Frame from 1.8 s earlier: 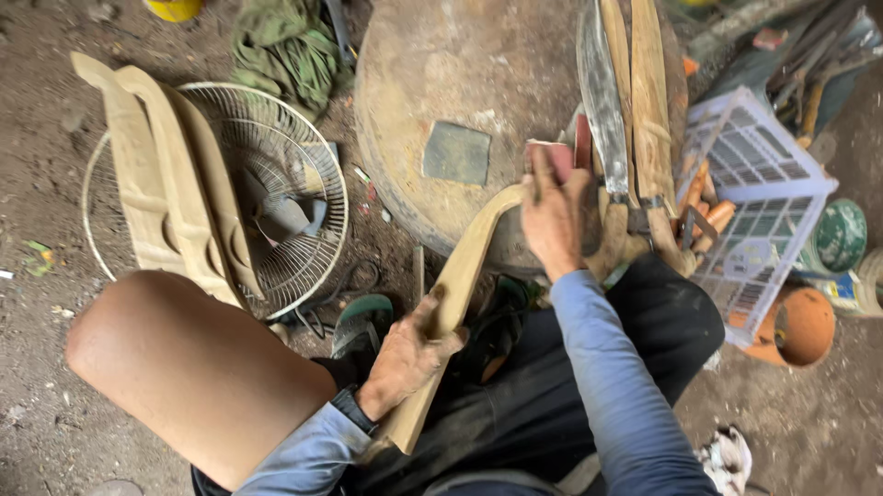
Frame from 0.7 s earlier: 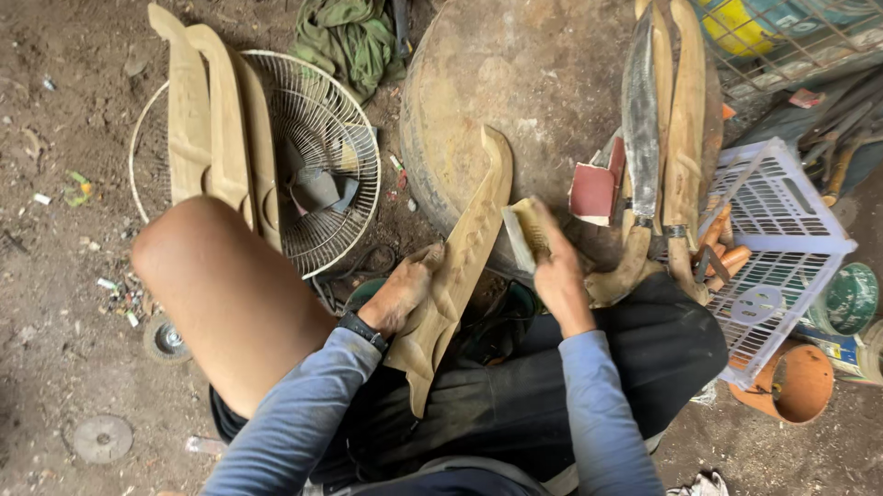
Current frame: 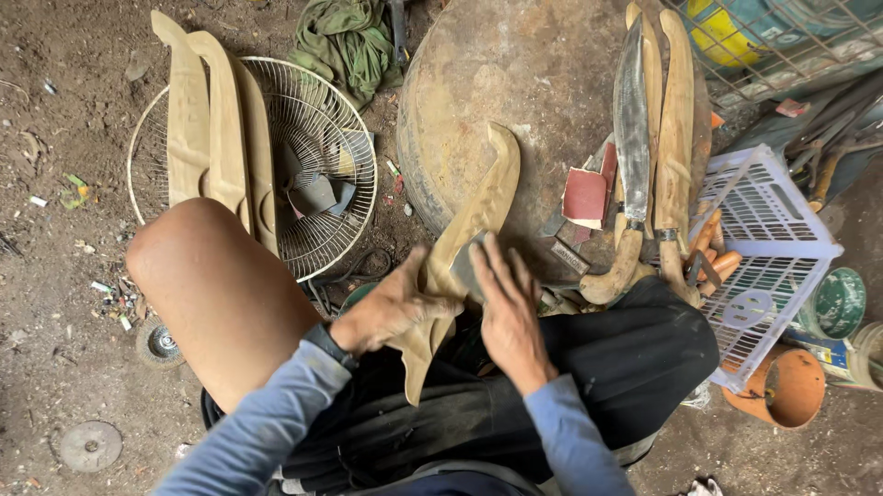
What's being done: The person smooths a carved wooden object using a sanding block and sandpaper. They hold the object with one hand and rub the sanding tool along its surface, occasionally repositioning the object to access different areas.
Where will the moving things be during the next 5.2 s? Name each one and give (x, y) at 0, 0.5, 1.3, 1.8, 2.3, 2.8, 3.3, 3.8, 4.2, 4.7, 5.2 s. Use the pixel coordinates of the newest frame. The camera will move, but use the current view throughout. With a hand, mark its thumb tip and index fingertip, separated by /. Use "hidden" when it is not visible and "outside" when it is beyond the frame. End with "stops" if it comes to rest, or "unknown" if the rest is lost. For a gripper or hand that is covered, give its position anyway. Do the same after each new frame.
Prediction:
carved wooden sheath: (455, 251) (469, 237) (429, 111) (321, 47) (268, 47) (313, 24) (388, 46) (452, 139) (474, 247) (476, 252) (463, 254)
machete with curved wooden handle: (633, 165) (633, 165) (627, 170) (561, 215) (538, 252) (515, 257) (458, 273) (449, 312) (380, 395) (371, 407) (370, 421)
grey sandpaper sheet: (468, 267) (461, 266) (548, 205) (548, 205) (548, 205) (548, 205) (548, 205) (548, 205) (547, 185) (579, 209) (487, 241)
left hand: (455, 314)/(431, 242) (457, 309)/(449, 247) (437, 157)/(412, 127) (358, 47)/(357, 60) (296, 31)/(305, 46) (332, 28)/(333, 32) (354, 57)/(416, 55) (423, 154)/(480, 185) (431, 246)/(466, 285) (450, 320)/(418, 244) (456, 323)/(427, 251)
right hand: (490, 303)/(474, 251) (487, 293)/(467, 250) (618, 244)/(627, 233) (620, 339)/(642, 323) (629, 383)/(640, 357) (586, 365)/(604, 341) (492, 388)/(510, 331) (432, 358)/(456, 321) (521, 230)/(550, 184) (571, 220)/(575, 208) (488, 291)/(492, 249)

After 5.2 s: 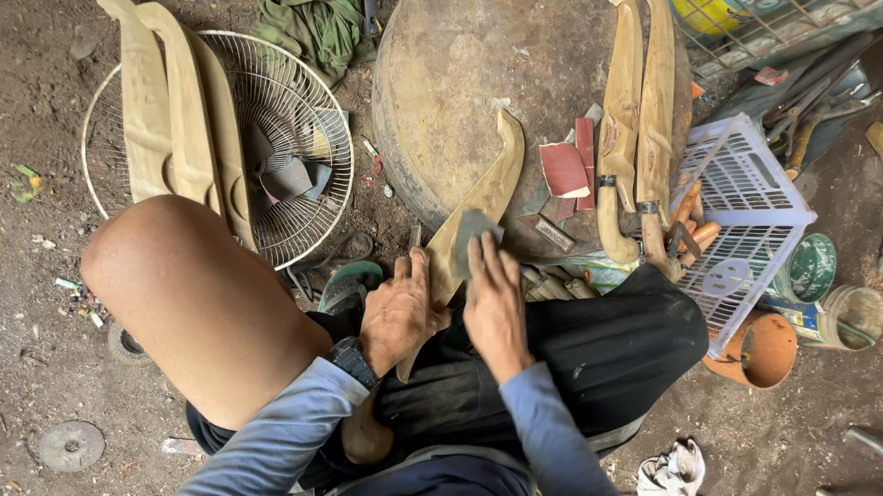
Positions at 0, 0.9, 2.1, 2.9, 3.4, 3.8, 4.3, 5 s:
carved wooden sheath: (450, 248) (460, 249) (465, 246) (464, 245) (478, 229) stops
machete with curved wooden handle: (363, 430) (366, 425) (365, 425) (363, 429) (361, 413) stops
grey sandpaper sheet: (475, 234) (509, 182) (532, 182) (511, 179) (520, 137) (521, 136) (516, 163) (512, 149)
left hand: (446, 320)/(412, 246) (447, 317)/(416, 248) (447, 323)/(418, 253) (444, 322)/(418, 257) (462, 274)/(440, 231) (469, 283)/(441, 237) (469, 288)/(436, 235) (464, 288)/(444, 240)
right hand: (477, 285)/(479, 243) (510, 224)/(506, 181) (521, 209)/(527, 167) (499, 190)/(516, 166) (511, 167)/(519, 182) (515, 165)/(524, 173) (512, 181)/(526, 161) (514, 162)/(511, 146)

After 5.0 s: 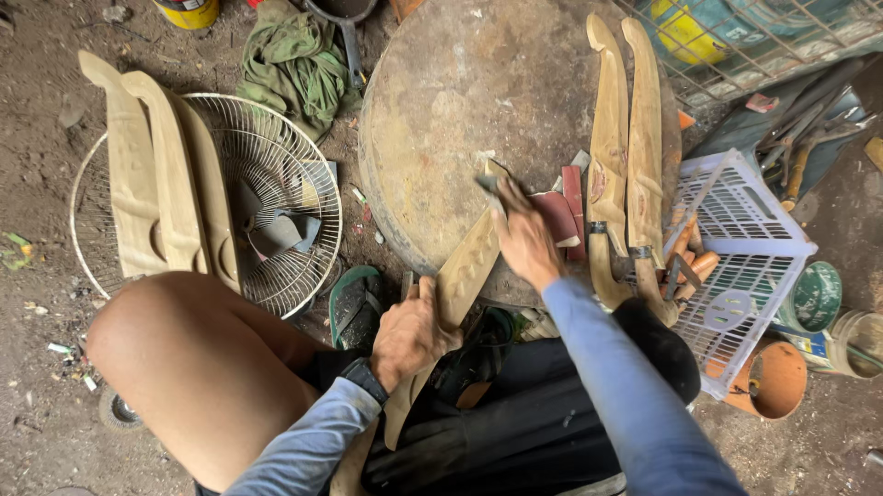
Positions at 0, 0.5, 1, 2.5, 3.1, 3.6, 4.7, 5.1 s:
carved wooden sheath: (464, 273) (466, 275) (461, 277) (456, 282) (450, 290) (455, 285) stops
grey sandpaper sheet: (493, 186) (492, 184) (500, 199) (489, 201) (485, 237) (493, 189) (495, 235) (494, 244)
left hand: (450, 331)/(428, 281) (459, 336)/(429, 276) (457, 339)/(429, 289) (455, 317)/(459, 304) (459, 315)/(473, 298) (458, 316)/(469, 301) (457, 309)/(463, 320) (457, 305)/(466, 310)
right hand: (495, 199)/(492, 181) (496, 200)/(484, 175) (493, 212)/(492, 200) (492, 224)/(500, 239) (486, 245)/(493, 213) (490, 203)/(502, 184) (488, 247)/(496, 219) (492, 263)/(497, 239)

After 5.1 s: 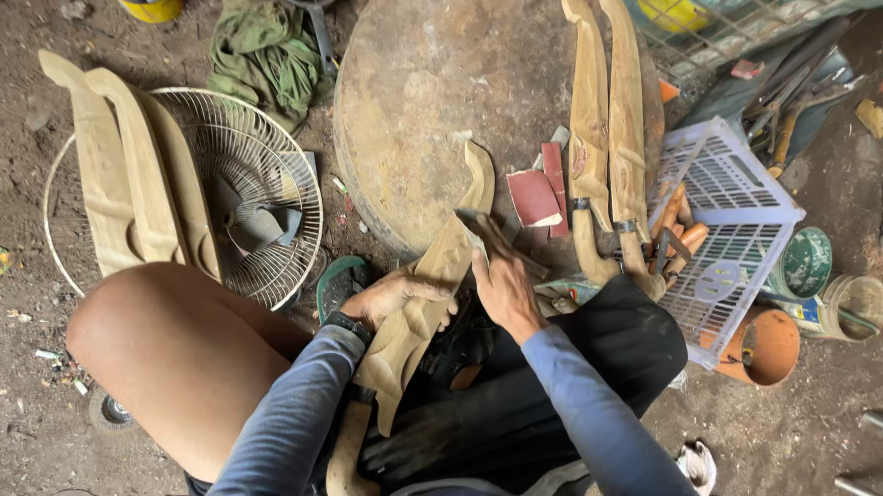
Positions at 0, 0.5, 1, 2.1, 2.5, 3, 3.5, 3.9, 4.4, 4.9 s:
grey sandpaper sheet: (473, 227) (482, 132) stops
red sandpaper piece: (533, 198) (526, 185) (514, 202) (493, 225) (493, 226) (495, 219) (501, 186) (499, 189) (495, 185) (488, 219)
left hand: (445, 293)/(455, 298) (445, 288)/(457, 284) (445, 287)/(459, 284) (447, 290)/(454, 269) (446, 292)/(457, 281) (445, 289)/(456, 279) (446, 285)/(459, 283) (445, 285)/(458, 280) (447, 285)/(454, 268) (452, 289)/(450, 252)
right hand: (476, 249)/(482, 224) (510, 206)/(546, 151) (498, 223)/(498, 193) (485, 227)/(490, 196) (481, 227)/(489, 196) (484, 229)/(489, 202) (485, 213)/(488, 204) (490, 221)/(493, 200) (480, 221)/(481, 195) (475, 227)/(474, 203)

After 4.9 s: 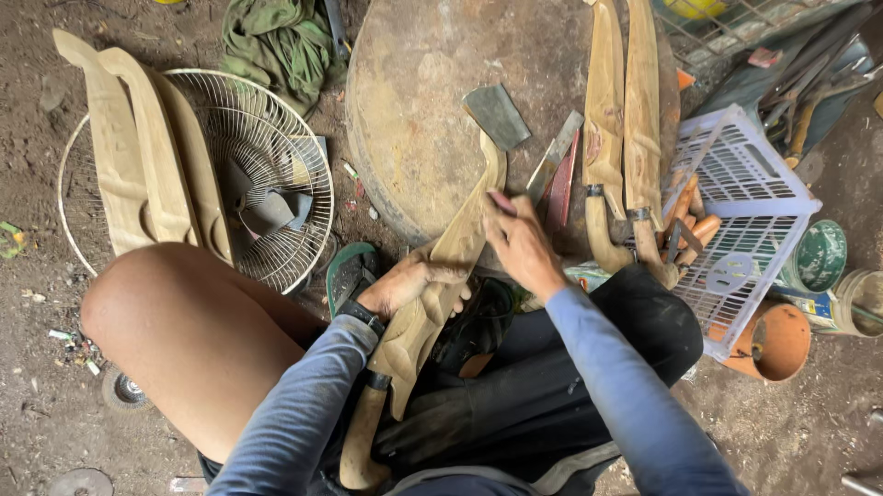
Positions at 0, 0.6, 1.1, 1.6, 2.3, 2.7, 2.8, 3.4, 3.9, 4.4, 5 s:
carved wooden sheath: (451, 256) (452, 248) (451, 249) (451, 256) (448, 263) (444, 271) (443, 269) (444, 276) (442, 274) (450, 248) (448, 260)
red sandpaper piece: (501, 201) (510, 164) (508, 174) (500, 205) (502, 175) (484, 209) (479, 234) (473, 242) (466, 228) (448, 276) (484, 202)
left hand: (462, 271)/(461, 234) (454, 268)/(461, 249) (455, 270)/(462, 251) (458, 277)/(463, 267) (436, 228)/(466, 251) (448, 235)/(475, 252) (432, 232)/(465, 231) (444, 243)/(473, 254) (445, 241)/(470, 255) (438, 250)/(465, 258) (427, 225)/(466, 253)
right hand: (487, 209)/(486, 185) (496, 201)/(493, 177) (504, 200)/(506, 191) (510, 224)/(484, 190) (509, 216)/(483, 186) (481, 247)/(470, 215) (466, 267)/(451, 235) (475, 275)/(453, 240) (462, 272)/(448, 242) (454, 286)/(428, 255) (482, 246)/(465, 207)

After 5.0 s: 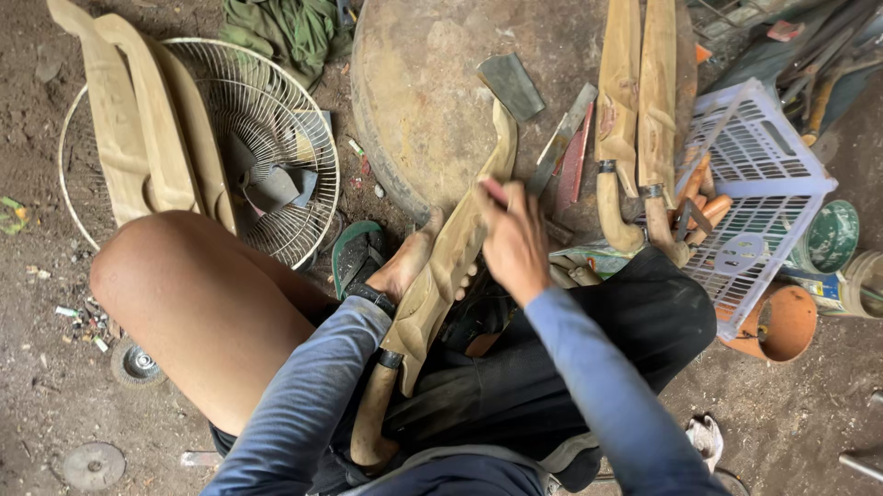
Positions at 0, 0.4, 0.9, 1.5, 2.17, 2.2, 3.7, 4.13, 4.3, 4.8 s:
carved wooden sheath: (455, 248) (459, 246) (462, 238) (461, 242) (460, 245) (462, 246) (465, 246) (466, 259) stops
red sandpaper piece: (493, 190) (521, 174) (520, 195) (520, 137) (521, 154) (518, 147) (531, 151) (536, 189) (516, 241) (497, 279)
left hand: (435, 212)/(473, 241) (454, 218)/(469, 249) (471, 234)/(480, 233) (471, 260)/(475, 259) (476, 260)/(482, 252) (476, 260)/(483, 251) (475, 255)/(479, 252) (463, 228)/(478, 264) (460, 229)/(475, 248) (469, 231)/(467, 234)
right hand: (490, 234)/(474, 195) (508, 201)/(506, 174) (510, 205)/(501, 168) (526, 190)/(505, 156) (521, 178)/(501, 151) (522, 179)/(500, 152) (518, 178)/(512, 151) (517, 215)/(515, 185) (504, 262)/(497, 228) (484, 293)/(479, 257)

